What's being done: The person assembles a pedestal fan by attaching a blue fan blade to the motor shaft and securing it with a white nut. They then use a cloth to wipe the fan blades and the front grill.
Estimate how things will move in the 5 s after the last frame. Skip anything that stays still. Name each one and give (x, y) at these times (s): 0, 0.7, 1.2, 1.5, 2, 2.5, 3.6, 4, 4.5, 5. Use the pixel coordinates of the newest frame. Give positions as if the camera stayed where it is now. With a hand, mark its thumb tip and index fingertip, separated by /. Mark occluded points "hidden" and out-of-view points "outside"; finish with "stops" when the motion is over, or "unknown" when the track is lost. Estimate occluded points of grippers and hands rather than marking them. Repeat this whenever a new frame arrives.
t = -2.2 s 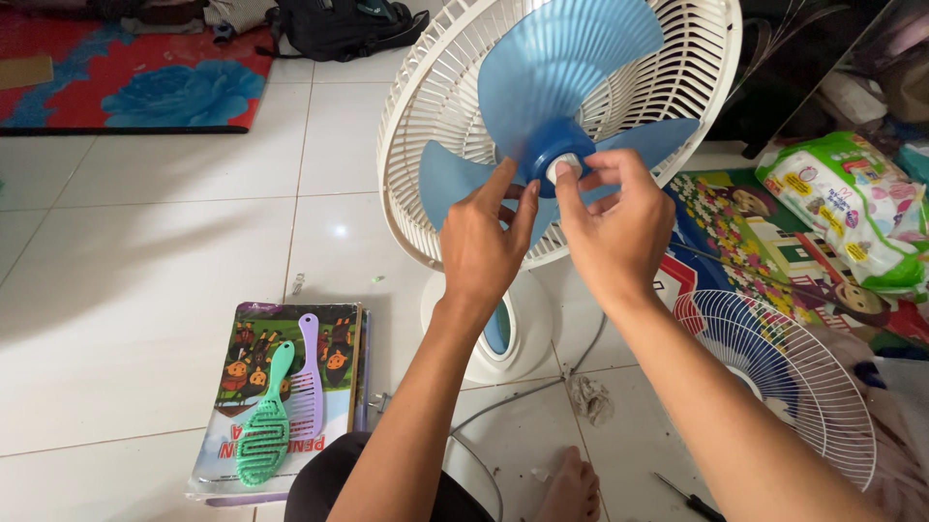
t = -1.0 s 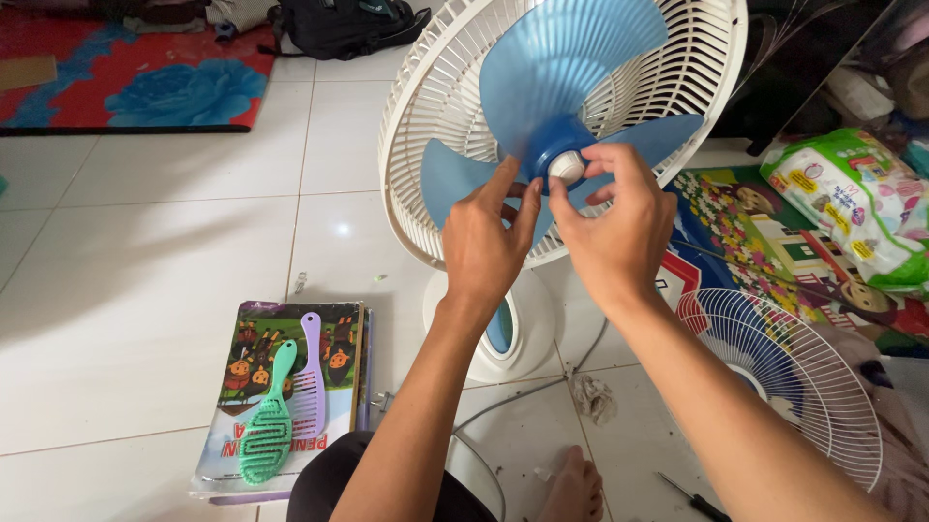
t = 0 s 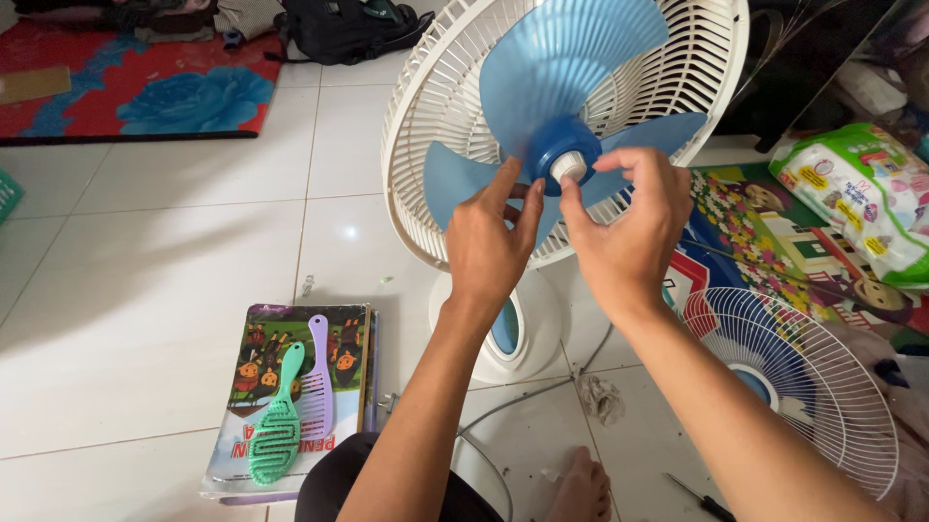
right hand: (567, 182)/(599, 166) (562, 188)/(589, 160) (569, 184)/(577, 166) (568, 189)/(584, 163) (566, 198)/(574, 164) (575, 190)/(582, 170) (562, 167)/(591, 166) stops

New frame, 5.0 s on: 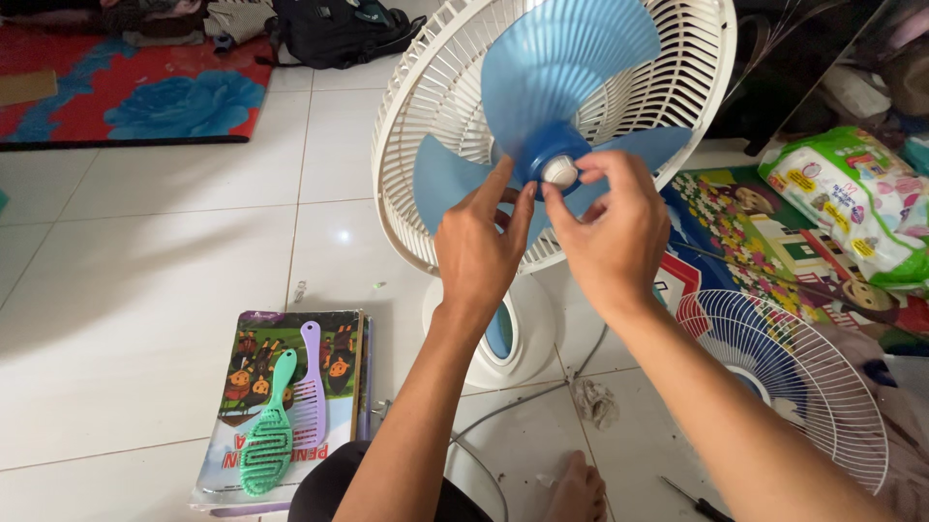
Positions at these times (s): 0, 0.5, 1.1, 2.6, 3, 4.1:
right hand: (549, 188)/(583, 173) (557, 163)/(553, 209) (566, 158)/(550, 200) (545, 168)/(551, 209) (545, 172)/(551, 207) (542, 174)/(558, 202)

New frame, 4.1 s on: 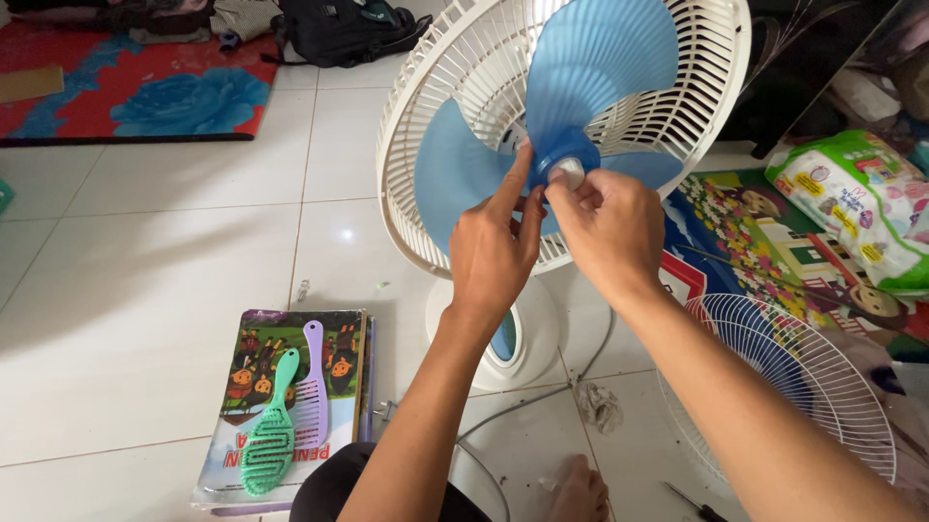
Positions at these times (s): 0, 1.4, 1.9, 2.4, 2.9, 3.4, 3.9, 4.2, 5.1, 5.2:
blue three-wing fan blade: (559, 152) (561, 154) (560, 153) (561, 155) (562, 152) (561, 154) (561, 156) (562, 154) (560, 175) (560, 175)
left hand: (540, 193)/(525, 140) (538, 195)/(525, 144) (534, 195)/(524, 145) (545, 195)/(519, 135) (537, 189)/(524, 123) (530, 193)/(527, 125) (532, 195)/(533, 125) (539, 212)/(535, 125) (599, 382)/(593, 362) (585, 415)/(579, 383)
right hand: (554, 177)/(569, 206) (575, 163)/(559, 203) (570, 165)/(563, 204) (569, 165)/(553, 205) (553, 169)/(563, 214) (548, 173)/(570, 209) (546, 184)/(573, 212) (554, 184)/(572, 206) (626, 372)/(621, 356) (620, 418)/(607, 382)

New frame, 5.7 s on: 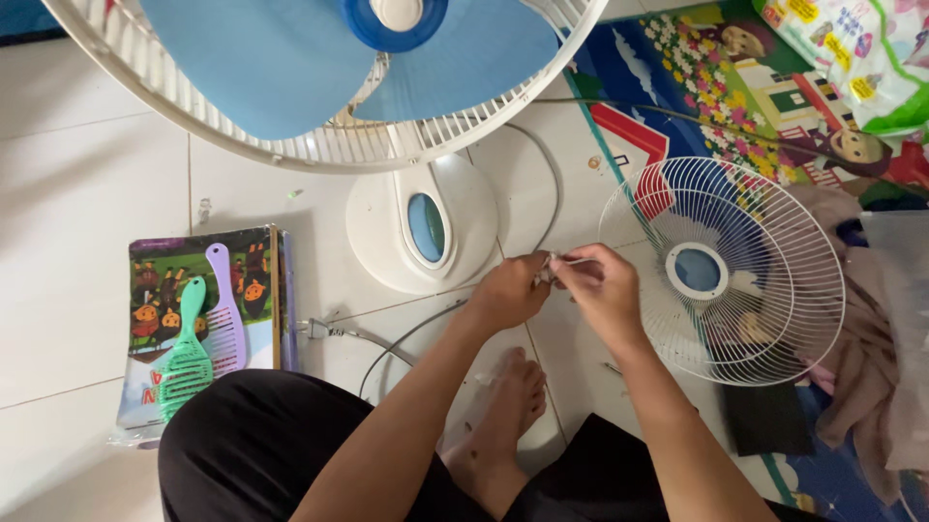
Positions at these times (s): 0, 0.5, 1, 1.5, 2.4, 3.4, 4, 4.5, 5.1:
blue three-wing fan blade: (386, 22) (386, 22) (386, 22) outside outside outside outside outside outside
crumpled dirty white cloth: (553, 268) (536, 252) (530, 25) outside outside outside outside outside outside
left hand: (547, 286)/(551, 268) (526, 242)/(511, 168) outside outside outside outside outside outside outside
right hand: (556, 269)/(563, 260) (524, 262)/(527, 209) (502, 37)/outside outside outside outside outside outside outside

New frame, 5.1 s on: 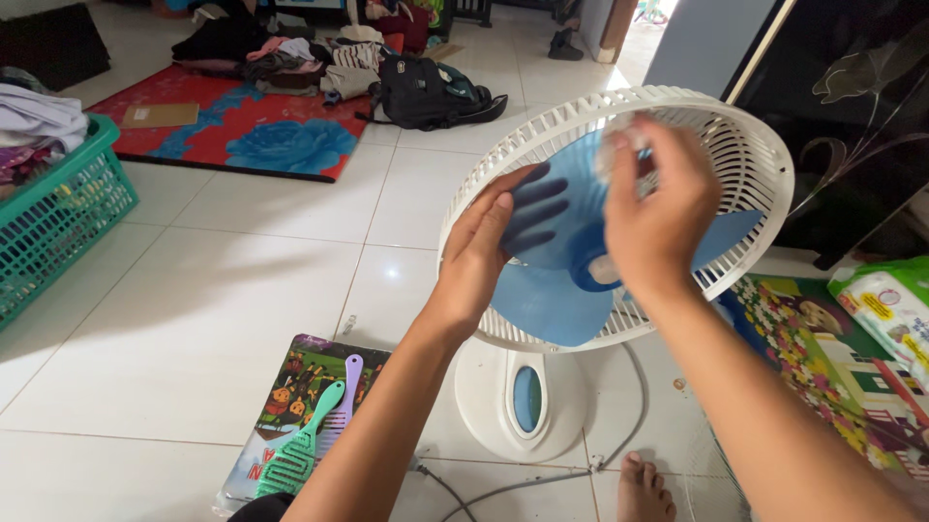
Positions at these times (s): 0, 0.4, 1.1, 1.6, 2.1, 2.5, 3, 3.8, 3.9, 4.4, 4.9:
blue three-wing fan blade: (598, 252) (596, 255) (595, 258) (601, 254) (599, 251) (603, 253) (612, 243) (617, 244) (619, 243) (612, 248) (613, 253)
crumpled dirty white cloth: (618, 148) (556, 174) (539, 201) (638, 179) (600, 234) (605, 230) (573, 258) (663, 226) (656, 230) (649, 226) (630, 224)
left hand: (504, 195)/(538, 170) (509, 204)/(537, 174) (493, 210)/(540, 184) (525, 223)/(543, 185) (520, 226)/(538, 192) (516, 240)/(532, 210) (515, 257)/(527, 234) (598, 309)/(592, 266) (618, 284)/(615, 227) (612, 280)/(592, 222) (594, 272)/(577, 266)
right hand: (621, 139)/(626, 123) (558, 166)/(560, 158) (546, 218)/(533, 182) (633, 182)/(647, 168) (594, 231)/(605, 216) (589, 251)/(605, 226) (586, 284)/(575, 264) (656, 236)/(675, 210) (653, 241)/(665, 215) (640, 234)/(655, 214) (617, 238)/(630, 217)

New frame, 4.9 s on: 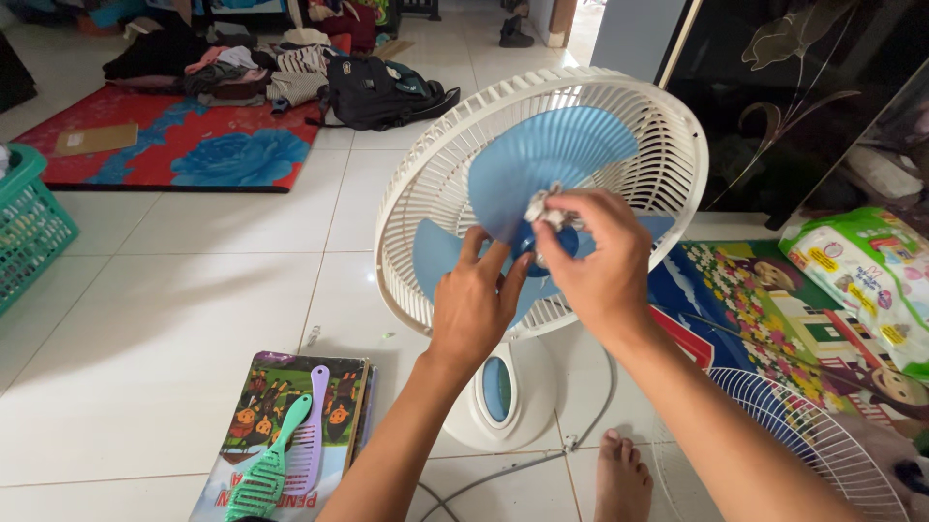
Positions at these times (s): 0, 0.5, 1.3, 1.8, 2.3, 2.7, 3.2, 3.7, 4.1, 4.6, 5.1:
crumpled dirty white cloth: (549, 209) (551, 195) (567, 184) (530, 200) (481, 226) (498, 241) (550, 202) (575, 170) (605, 129) (505, 154) (561, 133)
left hand: (526, 260)/(510, 255) (527, 263)/(514, 254) (524, 266)/(511, 255) (523, 270)/(515, 244) (513, 279)/(506, 246) (513, 278)/(506, 258) (527, 267)/(505, 260) stops
right hand: (539, 224)/(548, 202) (549, 203)/(554, 189) (561, 186)/(567, 168) (529, 207)/(534, 185) (488, 234)/(479, 213) (496, 248)/(495, 225) (544, 211)/(547, 189) (568, 177)/(571, 155) (602, 142)/(605, 113) (516, 167)/(500, 139) (573, 145)/(566, 117)

